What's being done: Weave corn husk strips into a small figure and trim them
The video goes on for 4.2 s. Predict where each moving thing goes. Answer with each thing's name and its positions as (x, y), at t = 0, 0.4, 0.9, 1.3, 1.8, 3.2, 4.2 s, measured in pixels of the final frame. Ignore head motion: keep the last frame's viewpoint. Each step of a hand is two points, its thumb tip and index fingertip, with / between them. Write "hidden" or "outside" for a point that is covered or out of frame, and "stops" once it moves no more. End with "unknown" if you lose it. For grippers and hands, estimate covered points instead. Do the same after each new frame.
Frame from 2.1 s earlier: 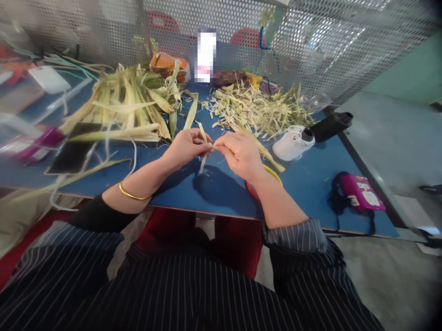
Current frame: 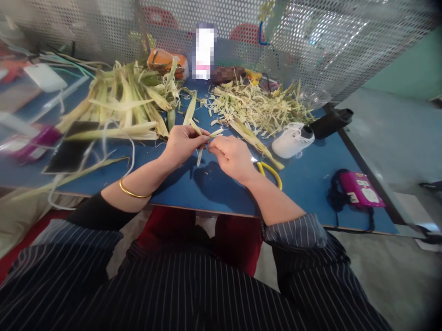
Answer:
small corn husk figure: (204, 138) (210, 155) (208, 138) (206, 141) (210, 142) (208, 160) (206, 158)
left hand: (210, 139)/(209, 138) (216, 160)/(212, 156) (215, 139)/(213, 137) (210, 141)/(210, 141) (211, 144)/(208, 140) (199, 153)/(197, 157) (204, 151)/(198, 154)
right hand: (211, 148)/(209, 154) (219, 142)/(219, 148) (216, 144)/(215, 149) (214, 145)/(212, 151) (217, 143)/(214, 148) (219, 153)/(214, 159) (217, 153)/(212, 158)

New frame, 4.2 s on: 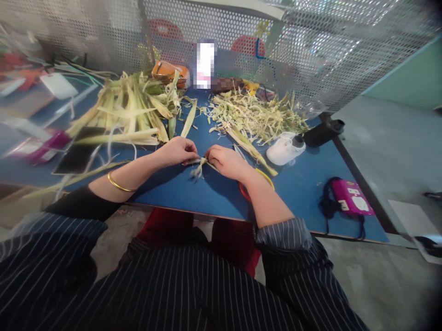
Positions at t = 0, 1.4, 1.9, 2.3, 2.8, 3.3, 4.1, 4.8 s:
left hand: (201, 157)/(195, 160) (209, 154)/(208, 154) (210, 155)/(209, 156) (210, 159)/(211, 159) (210, 154)/(209, 154) (210, 150)/(208, 150) (203, 153)/(205, 153) (200, 149)/(203, 149)
right hand: (213, 159)/(209, 163) (209, 158)/(210, 162) (210, 149)/(212, 151) (208, 147)/(209, 147) (211, 157)/(211, 155) (212, 154)/(215, 157) (211, 153)/(205, 145) (210, 153)/(204, 146)

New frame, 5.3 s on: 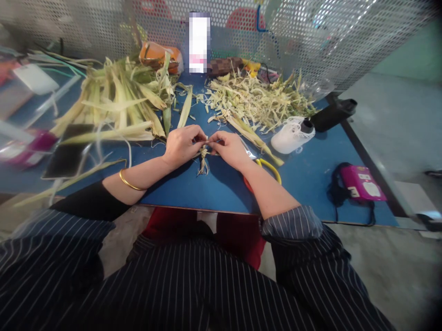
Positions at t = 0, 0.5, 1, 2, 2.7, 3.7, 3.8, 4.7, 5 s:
left hand: (205, 142)/(204, 142) (193, 144)/(190, 143) (192, 147)/(191, 146) (205, 143)/(199, 145) (205, 143)/(202, 145) (207, 154)/(210, 152) (210, 151)/(208, 151) (207, 145)/(205, 143) (205, 146)/(205, 144)
right hand: (208, 144)/(210, 146) (220, 152)/(220, 152) (211, 146)/(212, 148) (212, 150)/(213, 152) (211, 143)/(213, 146) (208, 139)/(207, 141) (211, 138)/(208, 135) (206, 149)/(211, 153) (213, 143)/(208, 131)

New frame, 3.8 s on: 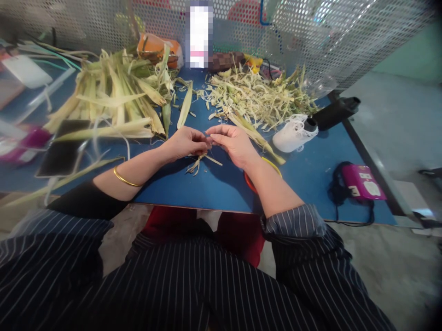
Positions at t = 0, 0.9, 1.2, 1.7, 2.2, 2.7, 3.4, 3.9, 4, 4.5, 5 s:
small corn husk figure: (202, 155) (201, 151) (201, 150) (201, 151) (205, 152) (206, 147) (203, 146) (203, 146) (204, 145) (202, 149) (202, 152)
left hand: (211, 148)/(209, 149) (208, 142)/(206, 140) (206, 144)/(206, 142) (198, 141)/(205, 142) (202, 137)/(205, 138) (205, 136)/(203, 138) (201, 133)/(198, 133) (204, 132)/(198, 133) (207, 131)/(199, 132) (207, 139)/(200, 138) (210, 129)/(206, 129)
right hand: (212, 136)/(209, 132) (207, 147)/(212, 151) (214, 140)/(209, 129) (211, 143)/(206, 137) (209, 142)/(205, 139) (213, 139)/(212, 141) (221, 140)/(219, 142) (214, 140)/(213, 144) (214, 139)/(214, 143) (210, 145)/(210, 149) (206, 142)/(205, 141)

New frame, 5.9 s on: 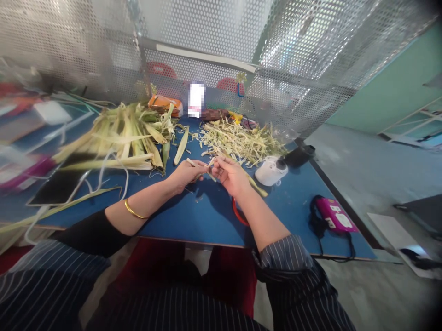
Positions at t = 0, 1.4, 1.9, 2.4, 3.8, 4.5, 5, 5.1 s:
small corn husk figure: (206, 169) (193, 158) (183, 146) (189, 149) (184, 141) (186, 144) stops
scissors with red and yellow handles: (242, 199) (246, 186) (213, 166) (212, 173) (211, 171) (213, 172) stops
left hand: (211, 169)/(209, 171) (195, 158)/(193, 160) (187, 145)/(184, 151) (193, 148)/(193, 154) (186, 142)/(184, 141) stops
right hand: (216, 158)/(217, 160) (244, 199)/(246, 175) (209, 171)/(209, 168) (204, 177)/(206, 174) (208, 173)/(206, 174) (206, 174)/(207, 175) stops

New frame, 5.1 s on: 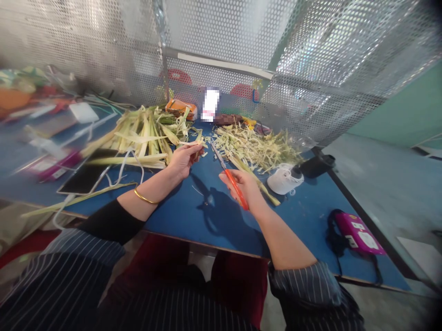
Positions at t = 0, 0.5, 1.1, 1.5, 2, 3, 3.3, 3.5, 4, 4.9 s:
small corn husk figure: (201, 147) (207, 154) (206, 157) (206, 158) (210, 148) (221, 169) (220, 169) (217, 162) (209, 152) (202, 147)
scissors with red and yellow handles: (228, 175) (234, 173) (233, 176) (233, 177) (232, 177) (232, 185) (231, 187) (230, 183) (230, 168) (227, 171)
left hand: (203, 146)/(201, 146) (209, 153)/(209, 157) (208, 158)/(205, 165) (209, 158)/(206, 164) (208, 152)/(209, 148) (226, 169)/(222, 170) (225, 168)/(222, 169) (221, 161)/(219, 160) (209, 148)/(207, 150) (207, 150)/(202, 149)
right hand: (220, 176)/(222, 179) (226, 180)/(228, 173) (227, 182)/(226, 180) (227, 184)/(227, 181) (231, 181)/(236, 172) (223, 178)/(225, 185) (223, 178)/(224, 185) (233, 180)/(233, 178) (237, 182)/(232, 165) (221, 182)/(226, 167)

